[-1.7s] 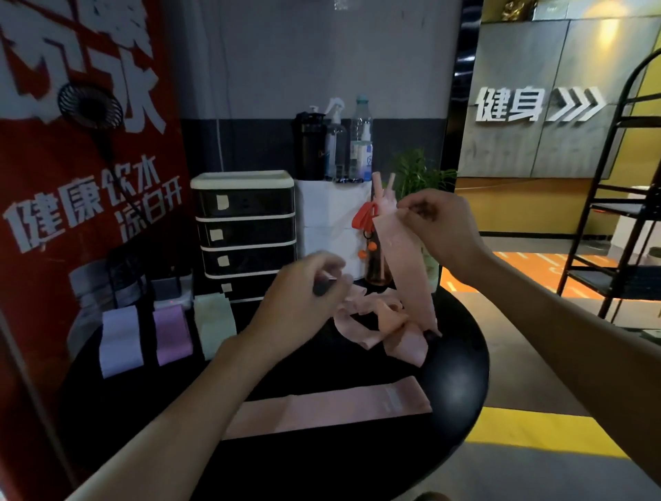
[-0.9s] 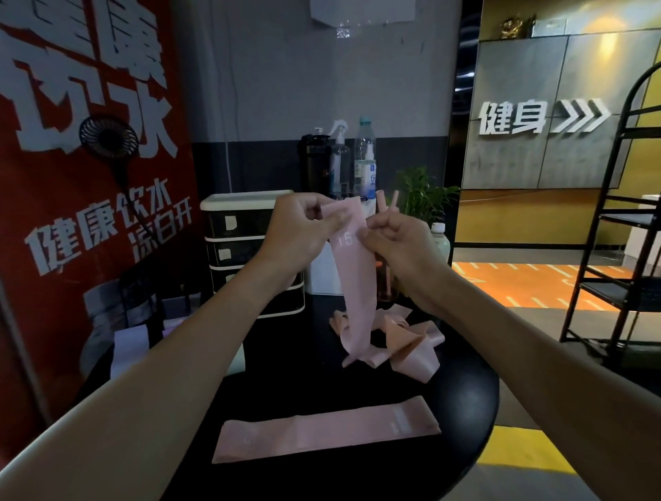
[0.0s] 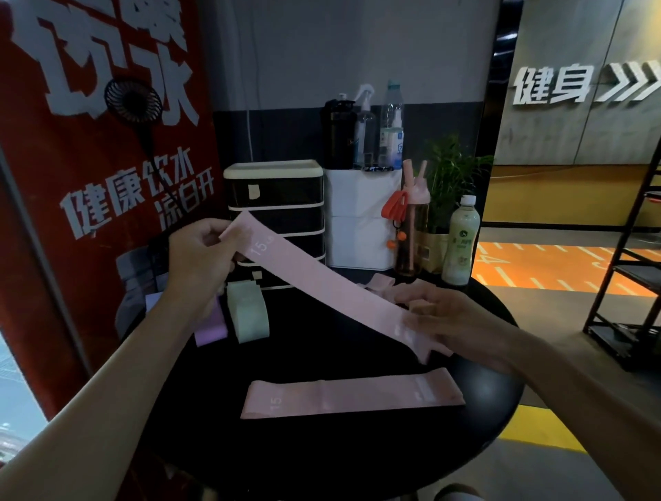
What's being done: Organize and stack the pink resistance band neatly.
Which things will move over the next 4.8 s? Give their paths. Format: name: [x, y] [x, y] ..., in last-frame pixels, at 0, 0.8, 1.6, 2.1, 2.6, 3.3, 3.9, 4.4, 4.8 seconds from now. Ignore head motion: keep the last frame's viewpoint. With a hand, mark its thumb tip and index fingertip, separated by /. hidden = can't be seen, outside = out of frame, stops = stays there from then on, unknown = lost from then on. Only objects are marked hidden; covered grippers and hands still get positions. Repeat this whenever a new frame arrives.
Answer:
pink resistance band: [333, 288] [335, 379] [342, 387] [351, 392] stops
pink resistance band: [380, 283] [380, 283] [380, 283] [380, 283] [377, 318] [381, 289] [380, 284] stops
left hand: [242, 225]/[245, 230] [254, 376]/[242, 387] [261, 390]/[252, 377] [360, 394]/[359, 390] [362, 395]/[361, 390] [373, 261]/[368, 240] [375, 217]/[381, 218] [375, 197]/[369, 188] [369, 204]/[372, 185]
right hand: [405, 323]/[393, 306] [441, 361]/[448, 351] [433, 375]/[431, 363] [424, 359]/[423, 352] [399, 324]/[392, 323] [395, 240]/[380, 234] [395, 214]/[391, 204] [400, 185]/[393, 188] [392, 191]/[397, 183]

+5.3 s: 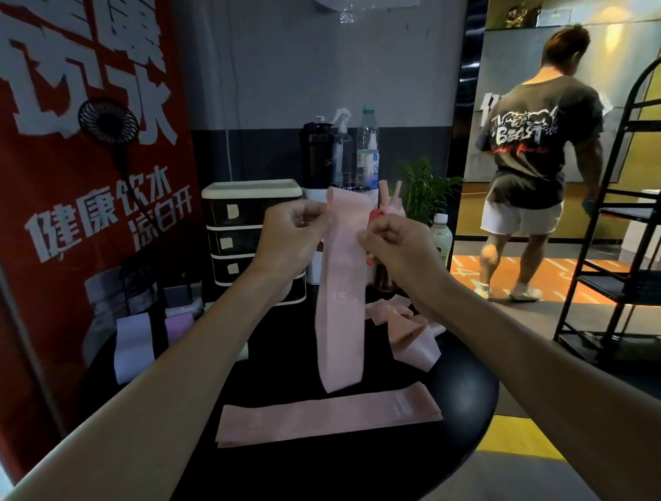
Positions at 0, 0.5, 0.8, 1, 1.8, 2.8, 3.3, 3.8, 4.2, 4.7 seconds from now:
pink resistance band: [344, 289] [351, 307] [337, 306] [343, 306] [338, 296] [322, 348] [327, 408] [323, 415] [324, 417] [356, 407]
left hand: [330, 216]/[336, 213] [337, 221]/[342, 223] [327, 204]/[333, 220] [337, 214]/[341, 218] [325, 195]/[327, 191] [220, 298]/[219, 289] [228, 395]/[231, 391] [229, 414]/[232, 396] [230, 424]/[235, 405] [353, 404]/[356, 398]
right hand: [361, 235]/[360, 238] [361, 219]/[369, 212] [351, 238]/[356, 209] [349, 225]/[352, 214] [333, 264]/[343, 238] [414, 365]/[409, 350] [424, 381]/[423, 364] [420, 386]/[416, 371] [418, 395]/[411, 384] [413, 400]/[408, 389]

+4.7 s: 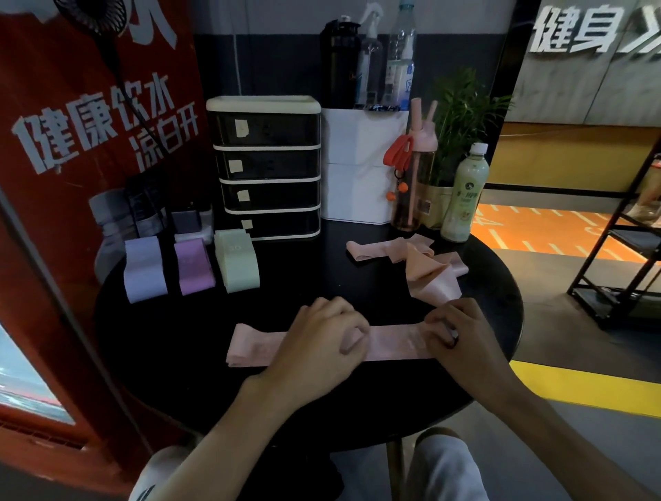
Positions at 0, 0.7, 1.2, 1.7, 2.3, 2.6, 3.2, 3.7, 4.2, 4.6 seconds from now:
pink resistance band: [433, 275] [434, 278] [432, 270] [421, 212] [351, 211] [330, 212] [337, 218] [338, 219] [346, 201] [323, 187]
left hand: [368, 336]/[372, 330] [374, 348]/[374, 348] [376, 349]/[376, 348] [379, 230]/[379, 225] [343, 137]/[340, 118] [331, 117]/[325, 102] [332, 119]/[335, 111] [336, 97]/[339, 109] [321, 69]/[319, 85] [245, 78]/[249, 91]
right hand: [430, 336]/[426, 326] [455, 260]/[462, 262] [464, 232]/[463, 224] [436, 145]/[432, 130] [373, 125]/[370, 91] [344, 150]/[344, 122] [351, 104]/[351, 142] [347, 124]/[348, 141] [331, 178]/[332, 151] [363, 237]/[352, 213]

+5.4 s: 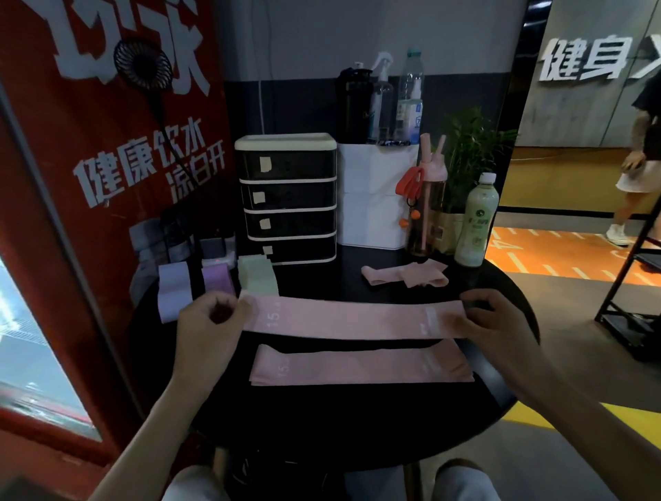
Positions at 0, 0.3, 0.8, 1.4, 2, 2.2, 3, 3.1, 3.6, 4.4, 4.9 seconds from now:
pink resistance band: [353, 320] [356, 347] [357, 361] [356, 363] [377, 352] stops
pink resistance band: [423, 273] [423, 273] [423, 273] [423, 273] [423, 273] [423, 273] [412, 272] [416, 268] [414, 242] [368, 238] [364, 236]
left hand: [248, 297]/[241, 320] [258, 335]/[250, 347] [264, 346]/[252, 359] [277, 336]/[267, 333] [383, 361]/[375, 364] [380, 362]/[383, 359] [381, 360]/[383, 357] [381, 360]/[383, 357] [377, 314]/[372, 323] [358, 167]/[360, 173] [355, 134]/[349, 149]
right hand: [447, 317]/[457, 300] [454, 337]/[460, 328] [452, 343]/[454, 334] [444, 350]/[448, 334] [441, 355]/[439, 345] [429, 310]/[431, 305] [414, 268]/[415, 273] [416, 258]/[416, 264] [424, 200]/[420, 201] [379, 168]/[375, 165] [358, 207]/[359, 189]

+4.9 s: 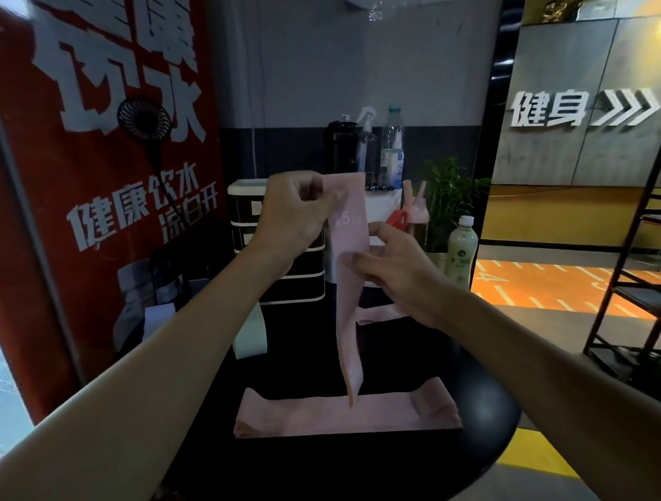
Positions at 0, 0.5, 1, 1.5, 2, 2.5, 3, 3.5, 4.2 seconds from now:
pink resistance band: [349, 284] [332, 273] [315, 303] [342, 389] [345, 407] [344, 407] [341, 413] [342, 413] [351, 411]
left hand: [339, 190]/[335, 202] [261, 206]/[268, 215] [216, 261]/[223, 269] [245, 374]/[236, 391] [253, 395]/[233, 409] [246, 392]/[229, 411] [250, 407]/[229, 424] [261, 410]/[239, 407] [352, 403]/[352, 402]
right hand: [343, 256]/[345, 238] [371, 308]/[365, 286] [406, 335]/[402, 318] [437, 368]/[441, 358] [438, 379]/[437, 371] [437, 376]/[434, 371] [436, 384]/[434, 379] [433, 388]/[433, 381] [416, 386]/[417, 387]

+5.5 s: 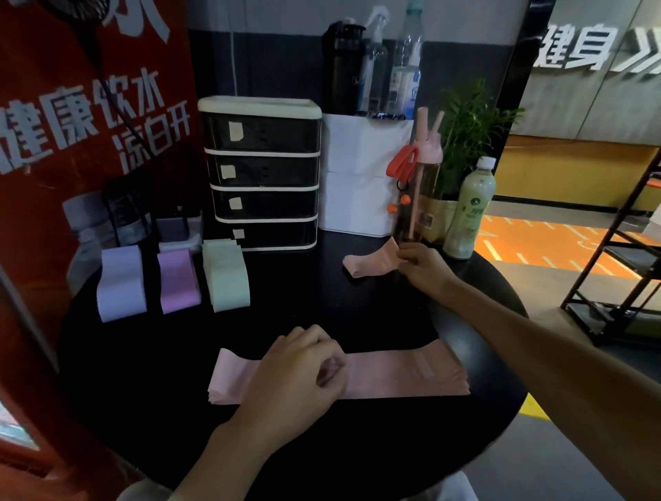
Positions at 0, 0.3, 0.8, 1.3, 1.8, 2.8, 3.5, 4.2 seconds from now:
pink resistance band: [374, 262] [375, 253] [362, 280] [372, 263] [380, 256] [344, 359] [345, 380] [345, 380]
left hand: [347, 366]/[350, 364] [340, 345]/[341, 345] [370, 212]/[367, 215] [378, 245]/[383, 242] [339, 292]/[339, 304] [244, 328]/[241, 318] [245, 367]/[248, 352] [276, 378]/[270, 363]
right hand: [404, 268]/[392, 268] [405, 250]/[387, 240] [416, 209]/[388, 204] [402, 163]/[397, 156] [463, 155]/[463, 142] [452, 320]/[447, 309] [442, 350]/[436, 341] [416, 370]/[404, 345]

